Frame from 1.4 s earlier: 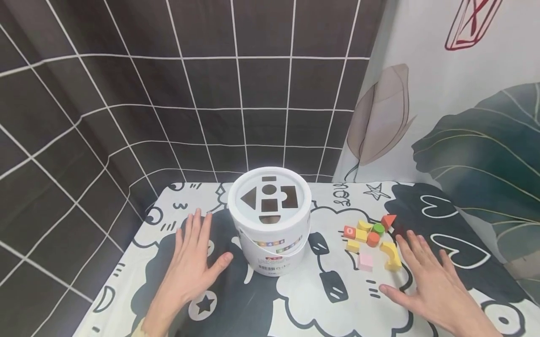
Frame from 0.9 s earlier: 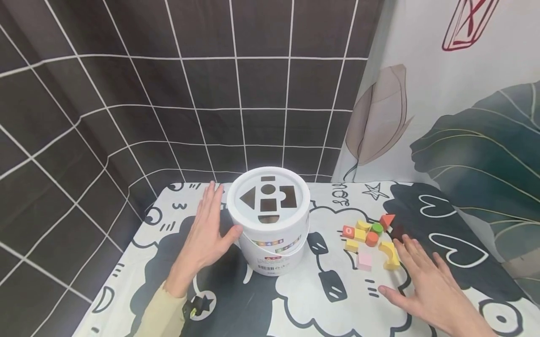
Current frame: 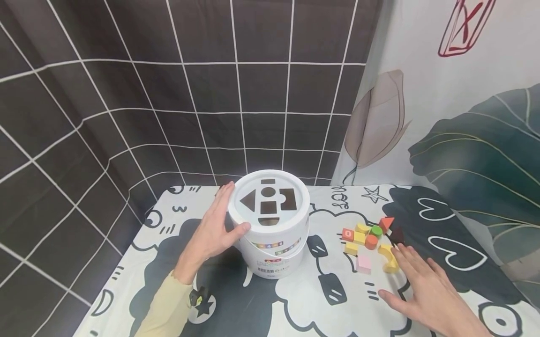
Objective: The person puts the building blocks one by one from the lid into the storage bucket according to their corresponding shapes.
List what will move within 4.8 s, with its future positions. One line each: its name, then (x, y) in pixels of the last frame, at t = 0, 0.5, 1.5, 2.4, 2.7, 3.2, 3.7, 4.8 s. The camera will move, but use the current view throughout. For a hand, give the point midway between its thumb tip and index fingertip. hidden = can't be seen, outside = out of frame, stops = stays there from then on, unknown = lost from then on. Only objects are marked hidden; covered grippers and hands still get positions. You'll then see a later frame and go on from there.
right hand: (392, 273) (392, 274) (403, 265) (402, 263) (400, 262) (399, 261) stops

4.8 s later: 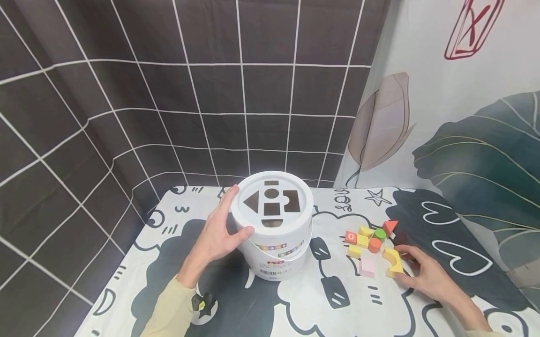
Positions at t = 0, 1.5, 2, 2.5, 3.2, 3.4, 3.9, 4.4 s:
yellow arch block: (394, 262) (383, 231) (378, 223) (369, 216) (353, 207) (347, 204) (331, 197) (312, 193)
right hand: (399, 265) (389, 233) (383, 225) (374, 217) (358, 208) (353, 204) (336, 198) (317, 193)

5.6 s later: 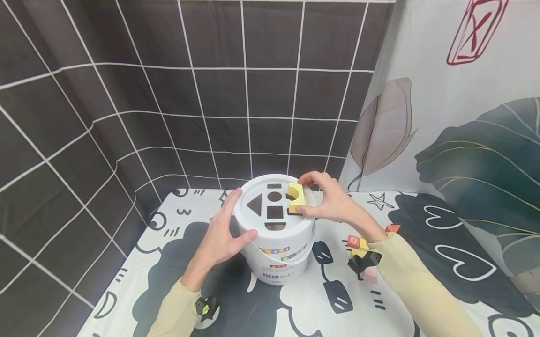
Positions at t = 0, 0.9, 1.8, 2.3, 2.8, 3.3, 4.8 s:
right hand: (302, 197) (323, 191) (363, 212) (372, 225) (376, 242) (378, 251) (377, 269)

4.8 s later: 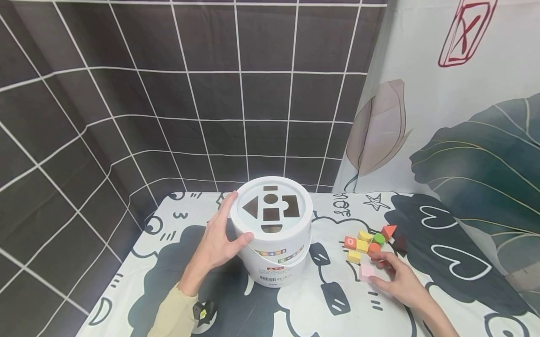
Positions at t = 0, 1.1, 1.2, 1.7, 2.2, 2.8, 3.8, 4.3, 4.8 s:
pink cube block: (367, 271) (368, 271) (367, 272) (369, 271) (368, 269) (362, 256) (347, 227) (323, 212) (297, 206)
right hand: (374, 270) (373, 275) (373, 275) (374, 275) (374, 271) (370, 258) (353, 226) (331, 212) (305, 204)

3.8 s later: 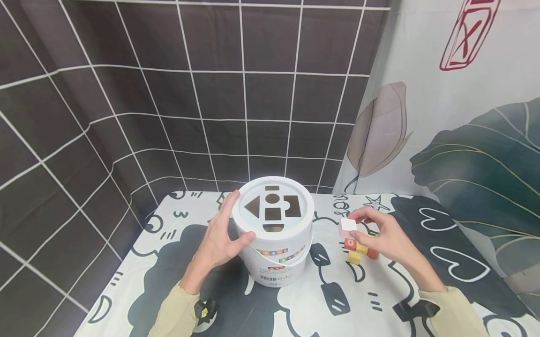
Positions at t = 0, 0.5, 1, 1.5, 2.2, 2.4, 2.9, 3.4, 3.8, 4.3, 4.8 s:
pink cube block: (348, 227) (325, 212) (299, 205) (287, 205) (276, 205) (274, 206) (273, 227) hidden hidden hidden hidden
right hand: (354, 227) (332, 212) (307, 204) (294, 205) (282, 205) (280, 204) (279, 208) (314, 194) (344, 206) (358, 223) (366, 237)

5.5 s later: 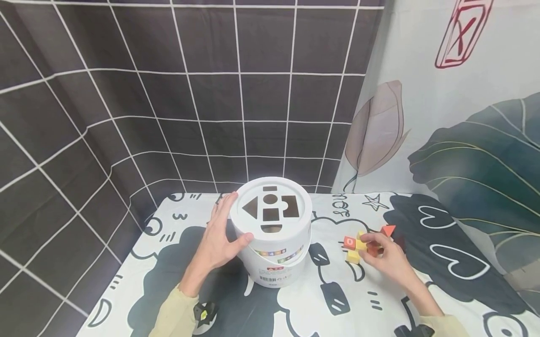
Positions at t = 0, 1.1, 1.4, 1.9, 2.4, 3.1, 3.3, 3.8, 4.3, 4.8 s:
small yellow block: (353, 257) (353, 257) (353, 257) (353, 257) (354, 257) (355, 255) (355, 253) (354, 246) (351, 238) (344, 214)
right hand: (366, 249) (363, 256) (361, 258) (360, 258) (359, 260) (362, 257) (362, 255) (362, 249) (359, 239) (352, 214)

